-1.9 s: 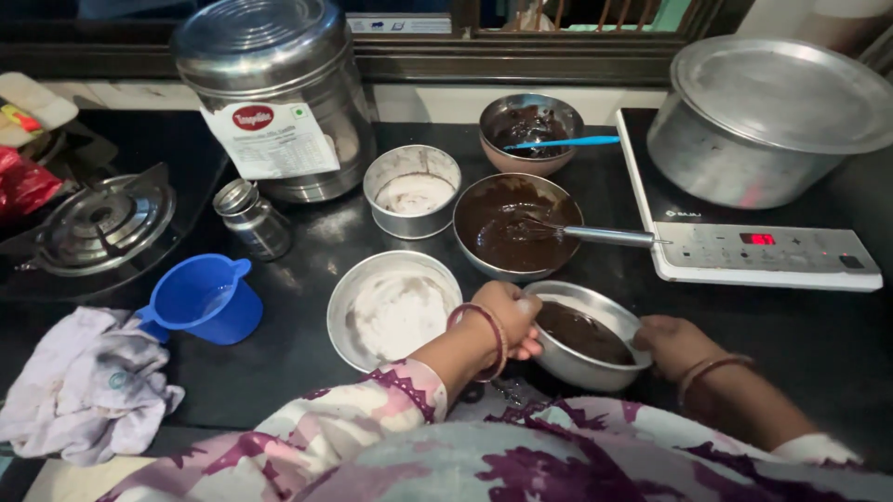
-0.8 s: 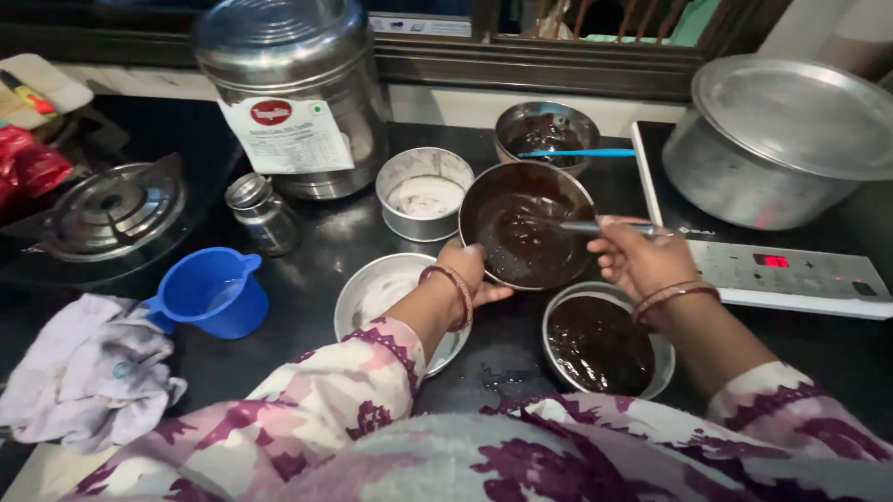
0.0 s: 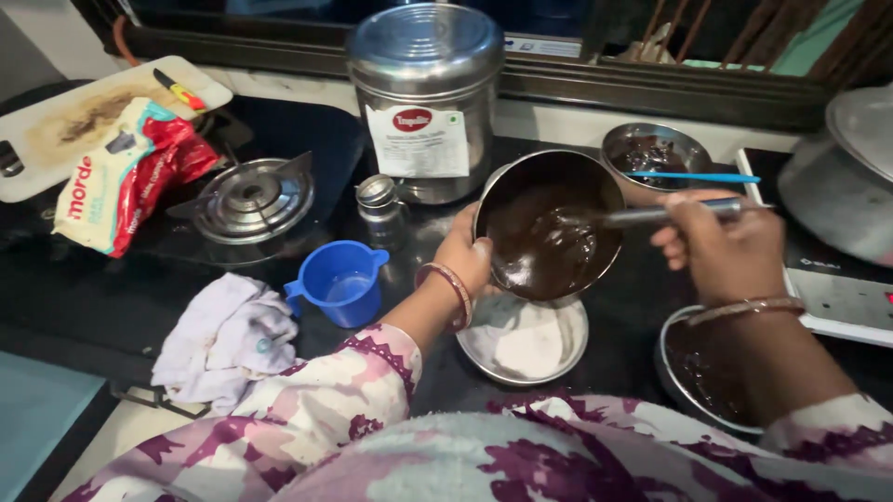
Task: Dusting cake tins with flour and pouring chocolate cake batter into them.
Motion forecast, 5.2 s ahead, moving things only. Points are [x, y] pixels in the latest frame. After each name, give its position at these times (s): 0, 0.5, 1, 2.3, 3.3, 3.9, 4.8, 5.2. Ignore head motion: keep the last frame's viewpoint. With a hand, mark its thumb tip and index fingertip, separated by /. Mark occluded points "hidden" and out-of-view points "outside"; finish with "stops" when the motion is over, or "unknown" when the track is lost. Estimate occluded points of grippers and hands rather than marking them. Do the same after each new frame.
steel mixing bowl of chocolate batter: [550, 226] [528, 234] [539, 240] [535, 229] [518, 215] [518, 215] [529, 222] [520, 220]
steel wire whisk: [639, 216] [601, 245] [611, 252] [614, 262] [620, 284] [607, 280] [611, 253] [618, 266]
left hand: [483, 242]/[480, 203] [463, 245]/[462, 201] [470, 244]/[470, 196] [466, 234]/[464, 189] [454, 228]/[450, 188] [462, 232]/[452, 193] [466, 238]/[462, 199] [460, 239]/[454, 205]
right hand: [677, 199]/[665, 204] [624, 230]/[618, 234] [637, 237]/[628, 242] [643, 243]/[629, 254] [650, 265]/[638, 271] [631, 263]/[617, 267] [635, 239]/[622, 242] [653, 247]/[635, 256]

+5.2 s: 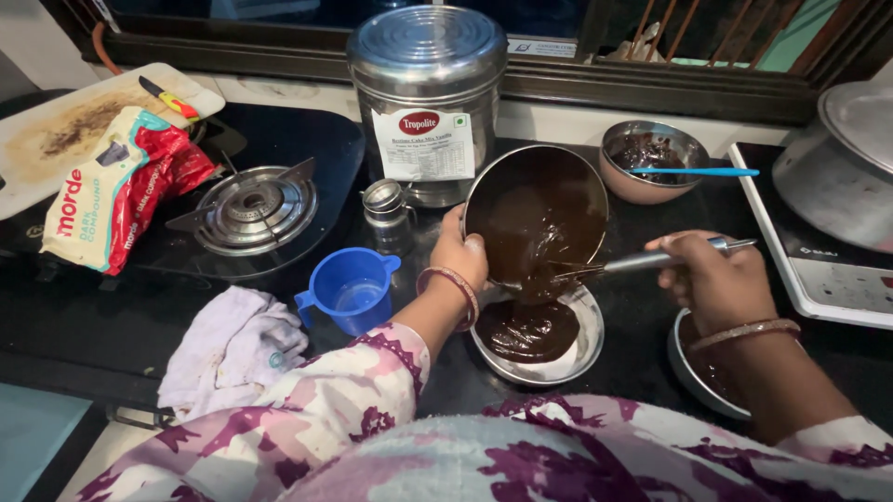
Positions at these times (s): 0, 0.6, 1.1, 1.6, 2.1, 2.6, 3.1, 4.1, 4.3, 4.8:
steel mixing bowl of chocolate batter: [536, 219] [523, 211] [528, 214] [504, 211] [505, 215] [524, 215] [511, 205] [510, 210] [518, 216] [523, 210]
steel wire whisk: [638, 261] [635, 287] [586, 287] [593, 312] [587, 319] [589, 294] [587, 315] [645, 284] [636, 244] [635, 223]
left hand: [476, 239]/[468, 205] [470, 236]/[460, 210] [477, 241]/[463, 214] [459, 238]/[447, 218] [461, 239]/[449, 223] [478, 246]/[462, 227] [467, 234]/[451, 221] [467, 239]/[449, 224] [473, 243]/[460, 229] [475, 237]/[460, 219]
right hand: [674, 241]/[656, 250] [671, 269]/[653, 274] [612, 274]/[597, 276] [610, 307]/[603, 305] [601, 312]/[597, 313] [626, 288]/[614, 285] [601, 318]/[597, 311] [725, 277]/[706, 284] [708, 240]/[697, 254] [679, 208]/[664, 215]

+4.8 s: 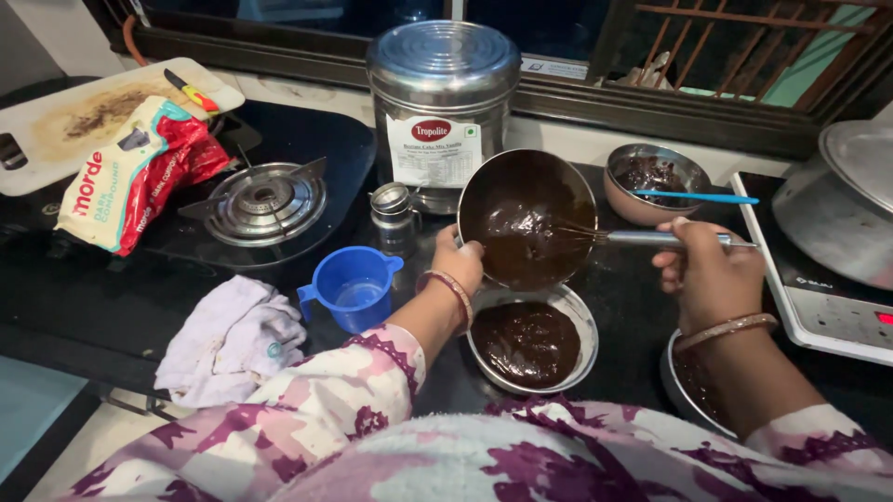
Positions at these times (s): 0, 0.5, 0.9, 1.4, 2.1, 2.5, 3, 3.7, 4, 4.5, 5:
steel mixing bowl of chocolate batter: [527, 220] [550, 225] [536, 225] [541, 218] [516, 219] [515, 222] [529, 216] [511, 212] [515, 220] [544, 234] [543, 226]
steel wire whisk: [636, 237] [591, 248] [626, 285] [595, 294] [593, 314] [604, 324] [595, 307] [626, 314] [654, 285] [626, 229] [626, 223]
left hand: [479, 244]/[465, 225] [490, 244]/[482, 219] [481, 249]/[471, 224] [487, 248]/[474, 227] [468, 246]/[457, 232] [471, 247]/[459, 233] [482, 245]/[468, 228] [467, 236]/[457, 226] [469, 240]/[455, 230] [489, 255]/[494, 252] [490, 272]/[507, 261]
right hand: [680, 224]/[665, 231] [629, 222]/[610, 231] [656, 252]/[642, 265] [618, 278]/[608, 283] [624, 308]/[615, 306] [630, 308]/[627, 316] [636, 293]/[621, 295] [668, 297]/[654, 307] [731, 279]/[700, 287] [665, 209]/[653, 222] [664, 199]/[648, 213]

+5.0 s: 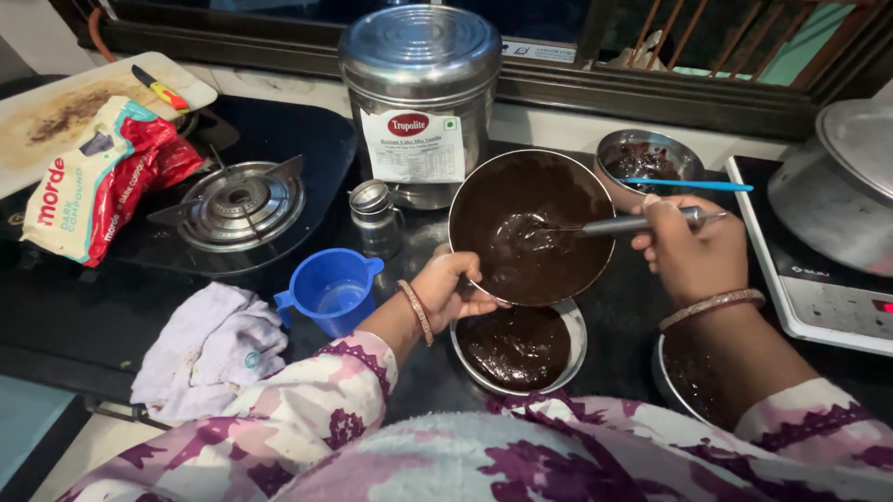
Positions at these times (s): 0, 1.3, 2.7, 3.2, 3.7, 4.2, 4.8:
steel mixing bowl of chocolate batter: [532, 227] [526, 223] [475, 208] stops
steel wire whisk: [614, 226] [637, 259] [547, 310] [579, 290] [574, 286] [564, 322] [578, 307]
left hand: [477, 275]/[495, 263] [496, 251]/[466, 216] [453, 231]/[428, 221] [454, 231]/[429, 224] [454, 230]/[437, 221] stops
right hand: [653, 201]/[637, 215] [679, 226]/[663, 243] [551, 304]/[554, 304] [593, 275]/[596, 282] [590, 273]/[592, 279] [580, 306]/[581, 308] [604, 283]/[601, 302]

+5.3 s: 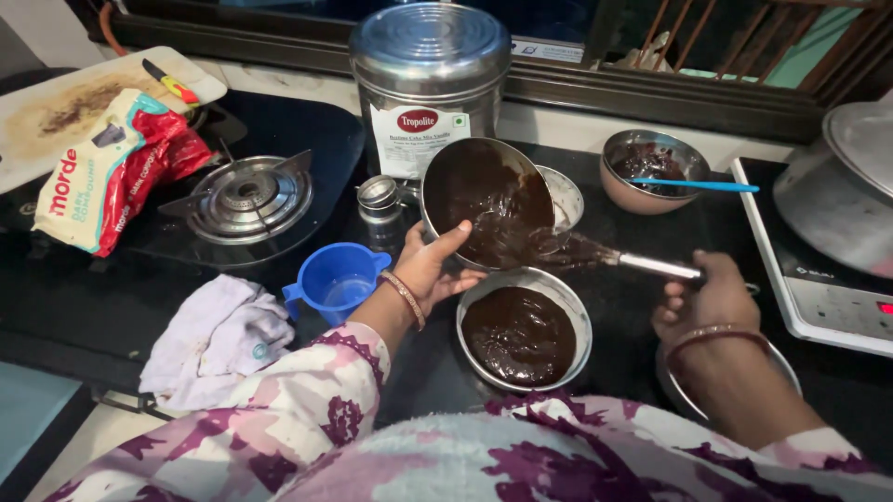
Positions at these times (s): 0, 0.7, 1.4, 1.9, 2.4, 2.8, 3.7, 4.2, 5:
steel mixing bowl of chocolate batter: [487, 205] [509, 206] [527, 208] [536, 211] [537, 213] [536, 216] [548, 216] [561, 219] [569, 223]
steel wire whisk: [631, 261] [609, 187] [682, 169] [702, 187] [705, 194] [719, 201] [799, 242] [796, 234] [791, 227]
left hand: [465, 225]/[439, 218] [479, 211]/[489, 230] [499, 210]/[506, 229] [507, 214]/[514, 230] [506, 214]/[511, 231] [509, 217]/[497, 229] [521, 218]/[524, 234] [534, 220]/[538, 239] [542, 224]/[526, 235]
right hand: [705, 254]/[692, 267] [648, 172]/[636, 198] [709, 166]/[687, 181] [717, 174]/[701, 190] [724, 177]/[709, 194] [742, 182]/[726, 201] [861, 255]/[850, 263] [848, 255]/[828, 268] [814, 222]/[802, 239]

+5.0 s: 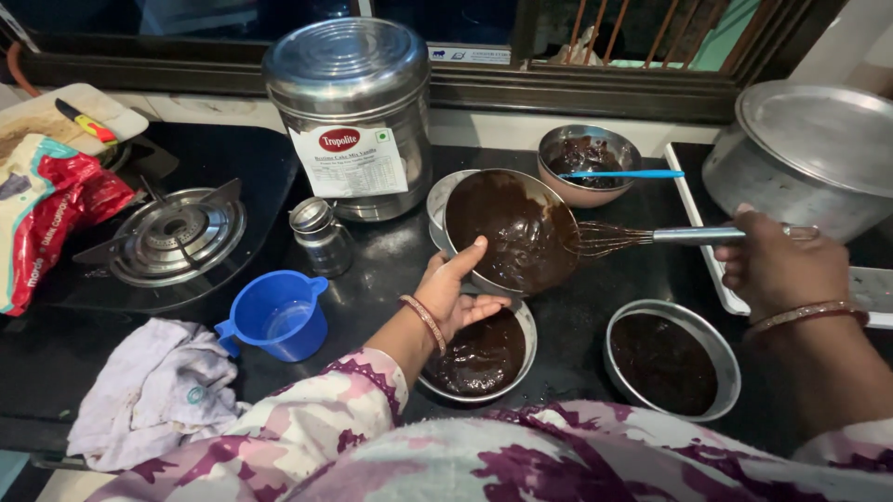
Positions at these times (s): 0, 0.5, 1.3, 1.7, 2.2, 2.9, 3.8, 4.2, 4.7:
steel mixing bowl of chocolate batter: [512, 233] [513, 227] [496, 182] [489, 187] [489, 183] [484, 176] stops
steel wire whisk: [678, 236] [684, 203] [649, 108] [631, 128] [634, 113] stops
blue silicone spatula: [622, 174] [622, 174] [622, 174] [622, 174] [599, 172] [613, 173] [651, 183] [658, 157] [644, 179]
left hand: [481, 237]/[474, 248] [482, 230]/[478, 243] [468, 187]/[469, 202] [463, 188]/[467, 208] [462, 188]/[470, 205] [457, 180]/[463, 198] stops
right hand: [742, 210]/[734, 228] [754, 181]/[750, 197] [712, 90]/[711, 109] [666, 145]/[714, 143] [612, 168]/[628, 160] [635, 201]/[639, 182] [689, 171]/[698, 180] [695, 162]/[710, 174] [678, 195]/[666, 188]

